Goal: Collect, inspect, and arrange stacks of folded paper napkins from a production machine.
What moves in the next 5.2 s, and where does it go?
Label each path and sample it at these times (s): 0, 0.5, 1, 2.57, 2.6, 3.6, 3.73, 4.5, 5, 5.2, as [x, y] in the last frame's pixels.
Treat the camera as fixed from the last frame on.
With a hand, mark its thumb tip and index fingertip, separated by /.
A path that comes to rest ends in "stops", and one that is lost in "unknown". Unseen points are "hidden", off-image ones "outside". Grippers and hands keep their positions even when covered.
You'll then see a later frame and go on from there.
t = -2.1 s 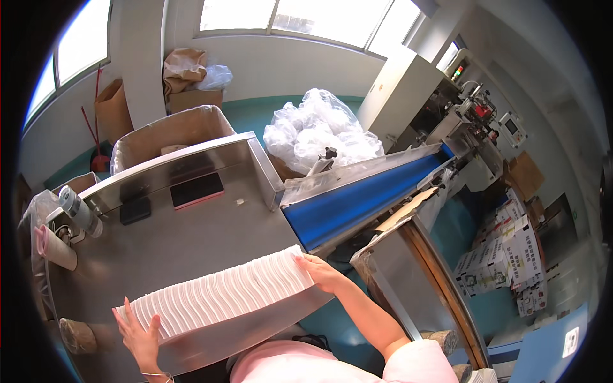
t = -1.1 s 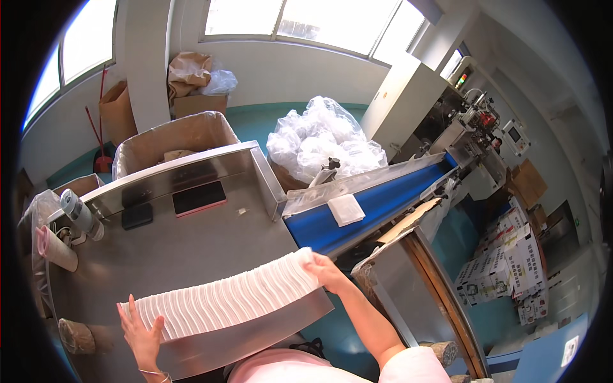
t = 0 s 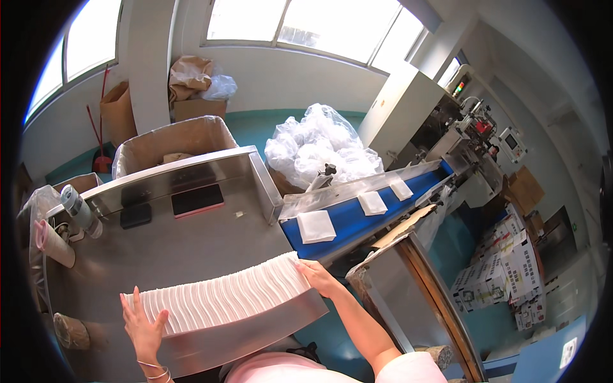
small white napkin stack: hidden hidden hidden hidden hidden [295, 251] [392, 196] stops
right hand: [296, 267]/[289, 266] [297, 267]/[289, 264] [293, 268]/[286, 268] [296, 258]/[286, 255] [294, 261]/[285, 259] [307, 251]/[298, 250] [305, 252]/[291, 254] [289, 268]/[281, 267] [299, 258]/[292, 253] [294, 262]/[282, 260]

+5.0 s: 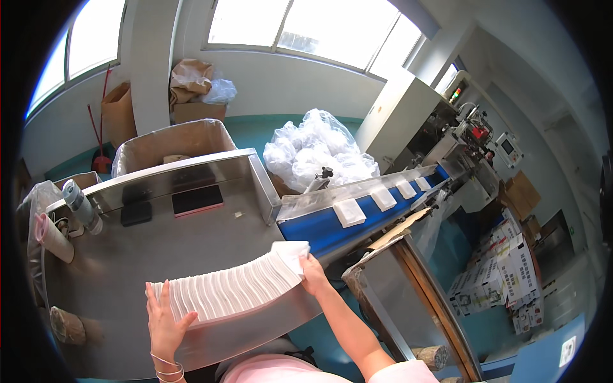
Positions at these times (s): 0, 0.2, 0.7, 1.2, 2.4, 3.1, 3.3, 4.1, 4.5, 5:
long row of folded white napkins: [228, 291] [226, 292] [231, 290] [230, 290] [232, 287] [234, 287] [232, 286] stops
right hand: [296, 258]/[289, 253] [291, 261]/[280, 260] [302, 252]/[292, 251] [284, 266]/[276, 268] [286, 262]/[277, 260] [293, 256]/[282, 258] [282, 268]/[275, 267] [295, 253]/[280, 255] [274, 273]/[278, 256] [274, 273]/[272, 256]

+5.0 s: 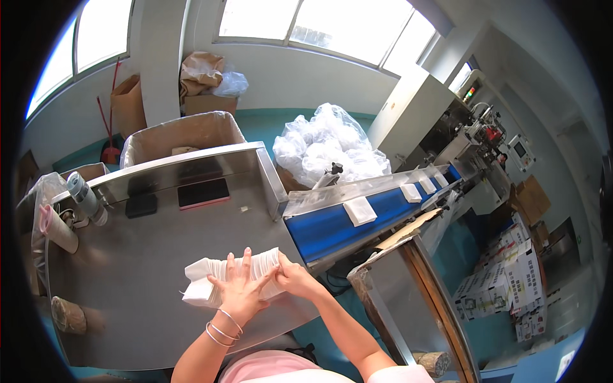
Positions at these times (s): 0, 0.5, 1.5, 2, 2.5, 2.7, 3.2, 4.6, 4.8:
long row of folded white napkins: [235, 278] [238, 279] [241, 278] [242, 280] [248, 278] [252, 278] [249, 277] [258, 276] [259, 275]
left hand: [269, 307]/[277, 268] [271, 304]/[276, 268] [275, 299]/[277, 263] [280, 303]/[287, 267] stops
right hand: [279, 271]/[278, 253] [285, 260]/[285, 251] [279, 272]/[277, 257] [309, 251]/[306, 246] [292, 261]/[285, 254] [311, 250]/[315, 244] [289, 264]/[280, 259] [286, 267]/[280, 262] [294, 260]/[290, 254]

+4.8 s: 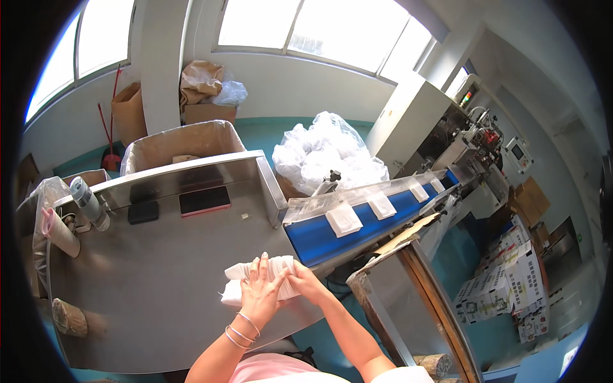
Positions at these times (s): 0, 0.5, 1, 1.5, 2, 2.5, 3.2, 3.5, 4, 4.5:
long row of folded white napkins: [259, 281] [258, 280] [241, 280] [263, 283] [269, 282] [268, 280] [270, 276] [274, 279] [270, 283] [282, 282]
small white napkin stack: hidden hidden hidden hidden hidden [307, 252] [410, 206] stops
left hand: [283, 304]/[287, 268] [284, 301]/[284, 267] [251, 306]/[215, 265] [277, 312]/[255, 270] [281, 307]/[276, 271] [283, 305]/[278, 272] [282, 309]/[280, 269] [285, 305]/[265, 265] [288, 307]/[279, 271] [283, 311]/[259, 275]
right hand: [293, 265]/[288, 260] [283, 273]/[278, 268] [291, 261]/[282, 258] [275, 276]/[274, 262] [285, 271]/[275, 273] [306, 256]/[304, 250] [285, 267]/[282, 258] [280, 269]/[280, 261] [305, 259]/[299, 255] [292, 284]/[290, 274]

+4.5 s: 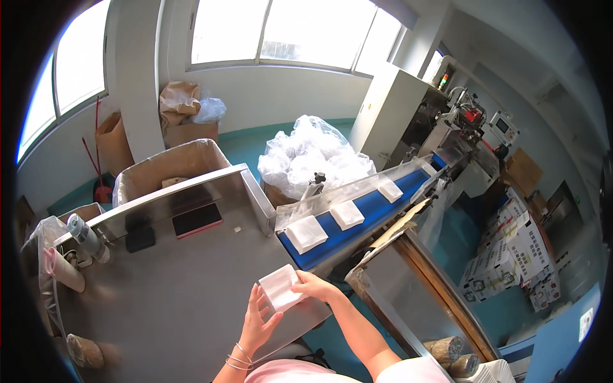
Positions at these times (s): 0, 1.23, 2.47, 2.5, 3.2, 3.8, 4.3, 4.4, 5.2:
left hand: [286, 316]/[258, 284] [347, 355]/[355, 343] [469, 347]/[469, 347] [470, 347]/[470, 347] [496, 354]/[499, 352] [465, 348]/[467, 347] [469, 351]/[473, 354] [469, 351]/[471, 352] [483, 354]/[493, 346]
right hand: [293, 289]/[289, 279] [485, 359]/[494, 352] [487, 365]/[489, 365] stops

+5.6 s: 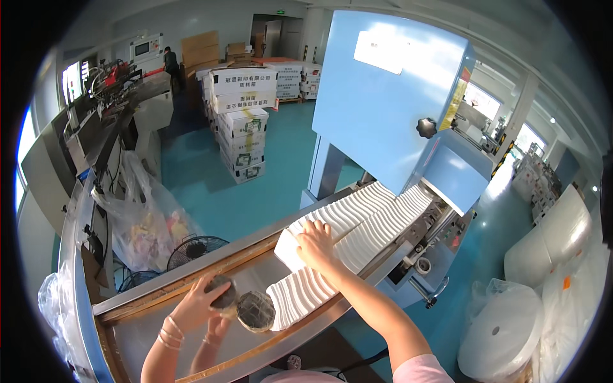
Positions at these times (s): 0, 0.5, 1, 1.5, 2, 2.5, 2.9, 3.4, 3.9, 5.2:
long row of folded white napkins: [319, 281] [319, 281] [319, 281] [319, 281] [328, 270] [325, 266] [326, 269] [267, 274] outside hidden
tape-wrapped cylindrical weight: [220, 294] [278, 251] [287, 253] [287, 253] [287, 253] [287, 253] [287, 253] [287, 253] [287, 253] hidden
tape-wrapped cylindrical weight: [255, 311] [255, 311] [253, 325] [256, 325] [249, 332] [244, 337] [244, 337] [244, 337] [244, 337] hidden
left hand: [226, 315]/[233, 288] [274, 272]/[275, 252] [262, 333]/[256, 315] [270, 333]/[268, 323] [264, 332]/[275, 298] [272, 318]/[293, 304] [274, 317]/[290, 309] [205, 355]/[207, 360] unknown
right hand: [305, 245]/[307, 241] [293, 249]/[297, 241] [315, 266]/[319, 257] [393, 229]/[403, 224] [387, 230]/[393, 230] [361, 244]/[376, 215] [362, 245]/[369, 215] [334, 230]/[337, 172] outside/[108, 341] unknown

